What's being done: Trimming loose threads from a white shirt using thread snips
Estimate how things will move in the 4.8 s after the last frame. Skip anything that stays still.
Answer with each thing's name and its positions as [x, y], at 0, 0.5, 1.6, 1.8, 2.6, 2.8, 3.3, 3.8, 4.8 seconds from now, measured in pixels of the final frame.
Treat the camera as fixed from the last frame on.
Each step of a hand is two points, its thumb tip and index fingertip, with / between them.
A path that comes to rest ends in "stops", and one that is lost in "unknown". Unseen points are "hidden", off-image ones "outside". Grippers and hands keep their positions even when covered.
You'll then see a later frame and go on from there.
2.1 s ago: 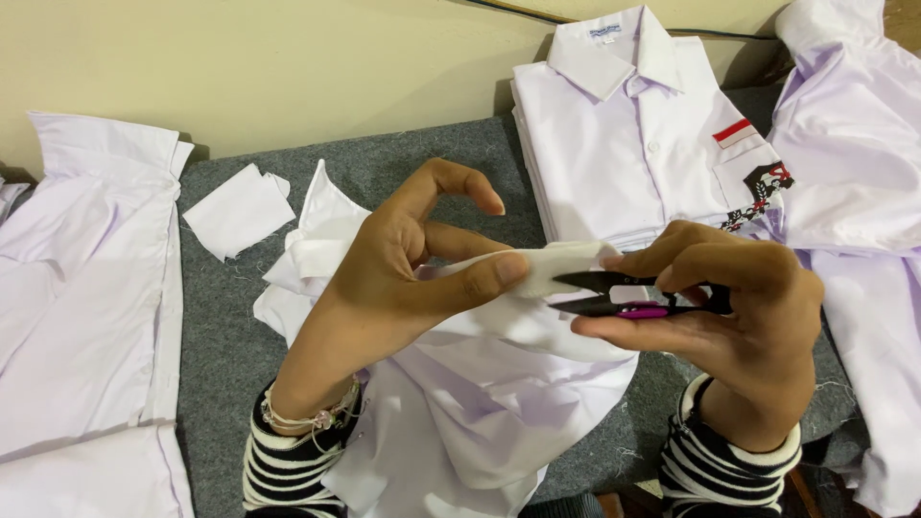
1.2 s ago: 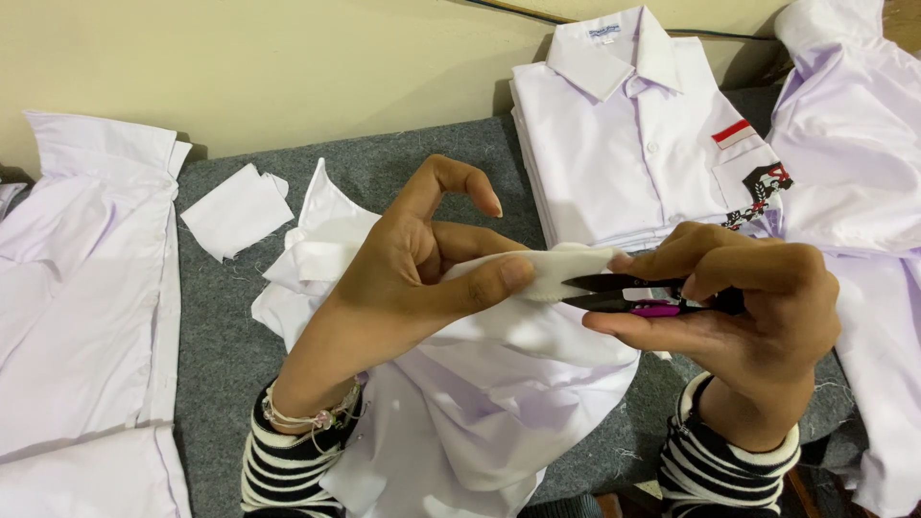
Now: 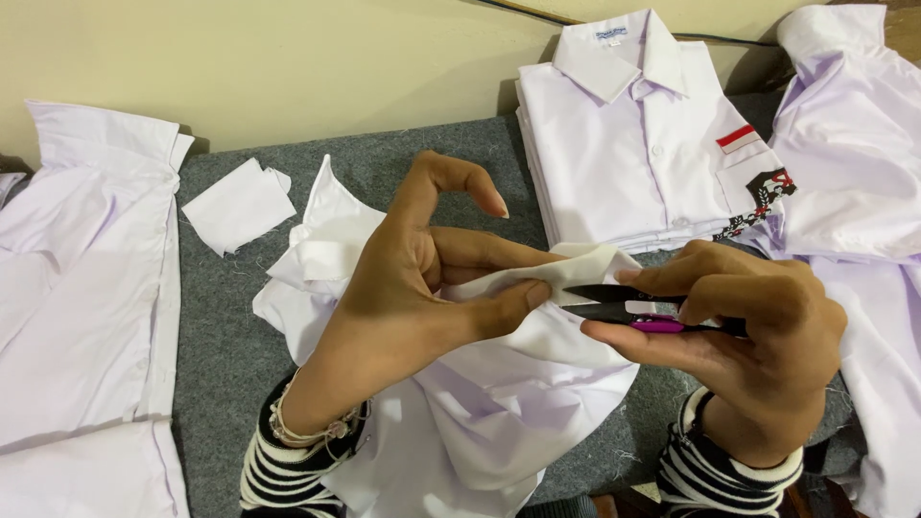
black and magenta thread snips: [651, 309] [651, 320] [647, 320] [649, 324] [645, 320] [644, 316] [650, 330] [651, 318] [636, 305]
crumpled white shirt: [468, 374] [468, 383] [464, 380] [465, 382] [464, 379] [466, 379] [466, 385] [468, 393] [466, 394]
left hand: [546, 294]/[495, 223] [553, 298]/[509, 225] [549, 315]/[561, 289] [556, 309]/[560, 295] [561, 305]/[555, 278] [560, 286]/[550, 285] [553, 279]/[540, 292] [565, 285]/[543, 296] [560, 283]/[536, 294]
right hand: [586, 342]/[697, 348] [587, 353]/[700, 330] [591, 357]/[691, 314] [593, 366]/[686, 324] [590, 358]/[681, 313] [585, 354]/[675, 303] [595, 370]/[682, 314] [602, 361]/[687, 300] [596, 340]/[666, 282]

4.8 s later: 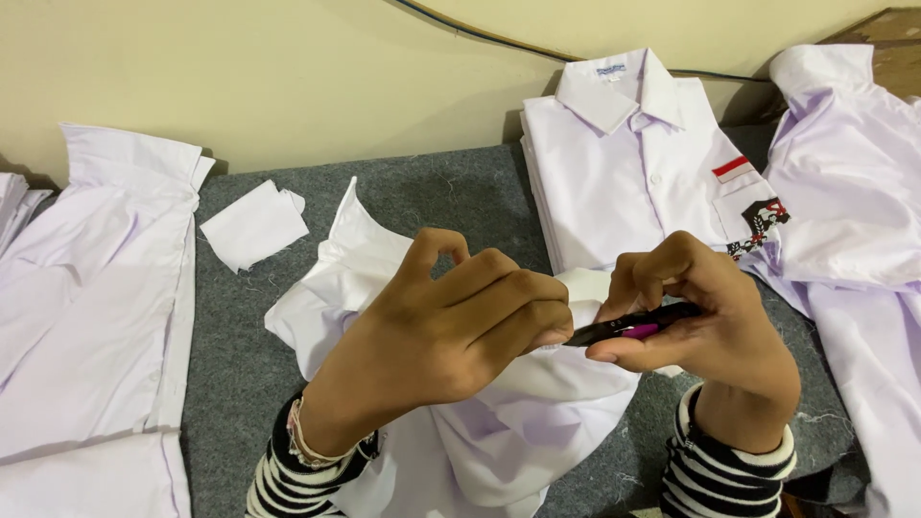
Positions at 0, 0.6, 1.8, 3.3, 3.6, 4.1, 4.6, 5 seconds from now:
black and magenta thread snips: [636, 325] [667, 305] [606, 437] [640, 305] [637, 304] [641, 303] [650, 309] [650, 305]
crumpled white shirt: [475, 406] [473, 387] [452, 385] [471, 400] [468, 402] [467, 404] [467, 412] [470, 403]
left hand: [564, 301]/[542, 312] [557, 284]/[534, 283] [492, 220]/[471, 230] [567, 343]/[557, 314] [563, 355]/[561, 327] [565, 366]/[560, 340] [566, 348]/[556, 341] [560, 327]/[547, 335]
right hand: [598, 358]/[663, 303] [635, 338]/[645, 259] [590, 467]/[559, 447] [583, 301]/[591, 315] [581, 301]/[604, 329] [577, 303]/[594, 325] [565, 320]/[601, 296] [560, 301]/[594, 288]

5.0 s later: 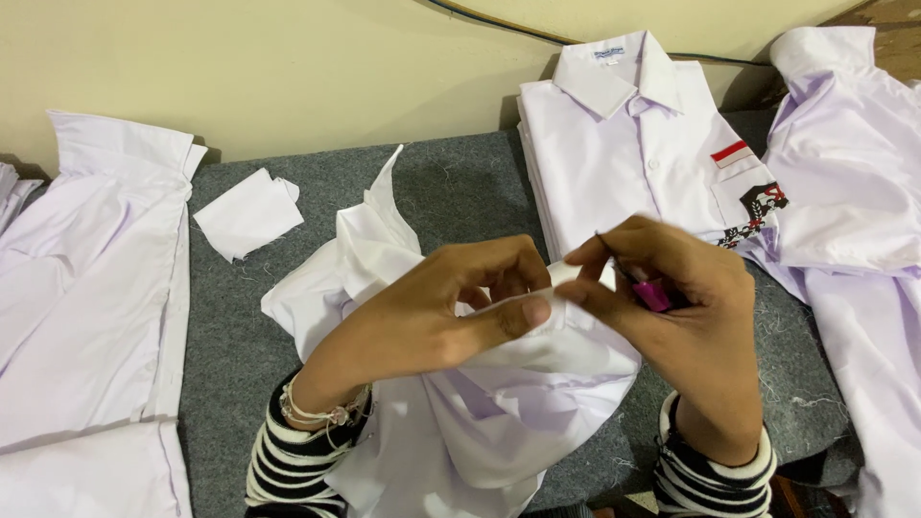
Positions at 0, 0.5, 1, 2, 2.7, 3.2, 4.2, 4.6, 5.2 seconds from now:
black and magenta thread snips: [645, 286] [662, 279] [662, 277] [671, 268] [609, 363] [612, 364] [583, 325] [593, 329] [593, 327]
crumpled white shirt: [463, 386] [461, 368] [457, 370] [453, 377] [442, 390] [444, 388] [451, 382] stops
left hand: [553, 307]/[541, 317] [541, 276]/[547, 276] [546, 282]/[532, 283] [537, 294]/[535, 289] [538, 299]/[543, 299] [540, 304]/[545, 299] [539, 293]/[546, 287] stops
right hand: [555, 283]/[589, 270] [562, 277]/[672, 278] [558, 291]/[666, 282] [599, 285]/[635, 244] [582, 314]/[583, 397] [586, 313]/[605, 405] [582, 318]/[578, 366] [583, 323]/[582, 363] [582, 321]/[584, 361]

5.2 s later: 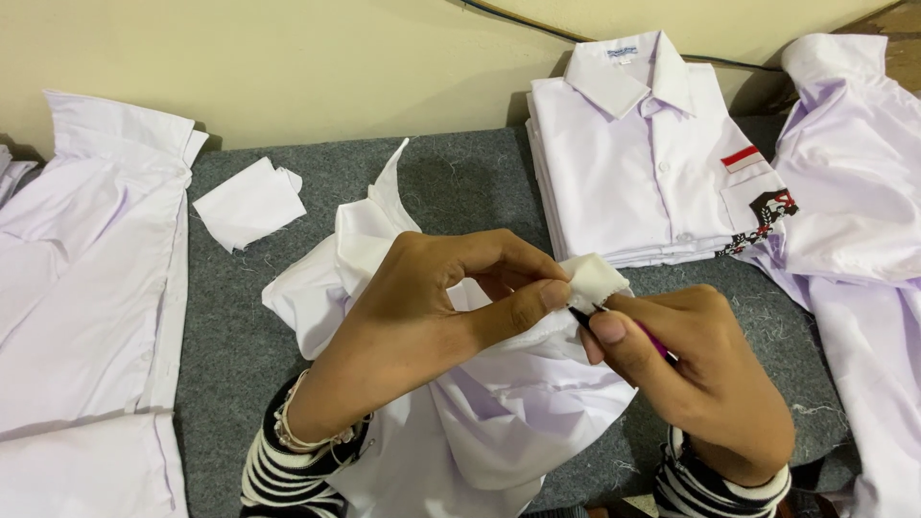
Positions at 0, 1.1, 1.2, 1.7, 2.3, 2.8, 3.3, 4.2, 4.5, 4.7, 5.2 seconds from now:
black and magenta thread snips: [612, 331] [620, 321] [617, 319] [601, 318] [715, 308] [691, 273] [671, 267] [660, 246] [651, 254] [659, 247] [696, 245]
crumpled white shirt: [463, 383] [461, 374] [462, 374] [462, 374] [469, 371] [473, 371] [472, 371] [469, 371] [470, 365] stops
left hand: [563, 297]/[566, 291] [545, 321]/[550, 266] [543, 317]/[549, 263] [540, 317]/[544, 261] [545, 319]/[548, 264] [556, 303]/[560, 274] [567, 273]/[541, 255] [566, 279]/[561, 245] [568, 266]/[568, 258] [567, 259]/[570, 255] [591, 293]/[555, 242]
right hand: [602, 325]/[600, 365] [631, 277]/[594, 354] [626, 284]/[591, 347] [594, 277]/[599, 341] [777, 345]/[686, 313] [598, 282]/[676, 278] [578, 267]/[669, 270] [582, 247]/[656, 245] [571, 256]/[645, 253] [577, 256]/[645, 253] [602, 251]/[677, 250]

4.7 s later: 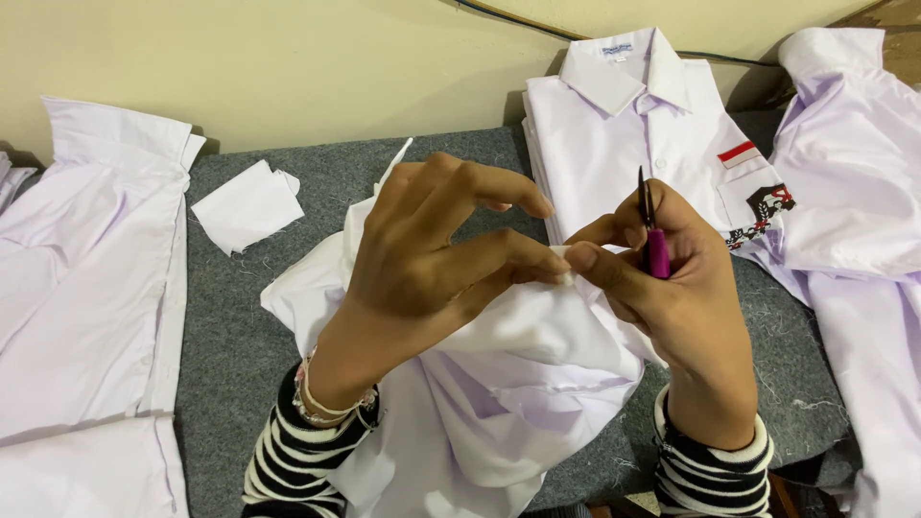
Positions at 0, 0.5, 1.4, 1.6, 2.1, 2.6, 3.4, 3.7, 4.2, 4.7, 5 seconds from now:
black and magenta thread snips: [653, 243] [690, 241] [683, 263] [687, 262] [690, 250] [681, 230] [737, 258] [722, 301] [726, 293] [687, 305] [630, 341]
crumpled white shirt: [465, 363] [471, 364] [472, 363] [472, 364] [478, 359] [482, 350] [479, 317] [479, 332] [474, 339] [471, 332] [472, 325]
left hand: [560, 257]/[564, 252] [585, 291]/[548, 240] [553, 239]/[545, 243] [552, 247]/[545, 244] [556, 273]/[559, 228] [567, 296]/[579, 258] [565, 267]/[563, 246] [561, 258]/[551, 256] [576, 280]/[572, 266] [564, 271]/[558, 257] [551, 260]/[546, 246]
right hand: [572, 254]/[640, 250] [596, 248]/[672, 246] [589, 256]/[676, 257] [596, 256]/[683, 249] [602, 251]/[669, 245] [608, 253]/[660, 240] [684, 272]/[646, 247] [632, 320]/[655, 255] [608, 280]/[613, 252] [691, 309]/[642, 338] [619, 295]/[610, 382]

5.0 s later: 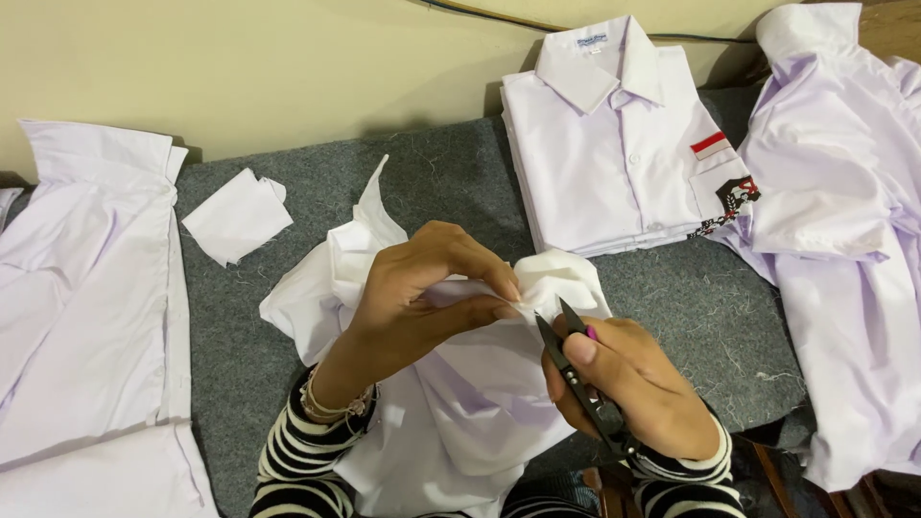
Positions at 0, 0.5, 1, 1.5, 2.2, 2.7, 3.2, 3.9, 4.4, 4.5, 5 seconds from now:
black and magenta thread snips: [580, 373] [580, 371] [578, 366] [577, 366] [579, 363] [577, 362] [574, 357] [571, 349] [580, 334] [575, 331] [636, 313]
right hand: [569, 336]/[566, 404] [566, 329]/[566, 397] [567, 337]/[554, 385] [564, 342]/[555, 381] [569, 337]/[556, 381] [567, 335]/[552, 377] [563, 332]/[552, 374] [559, 316]/[546, 361] [587, 283]/[549, 340] [586, 281]/[550, 347] [650, 252]/[621, 322]

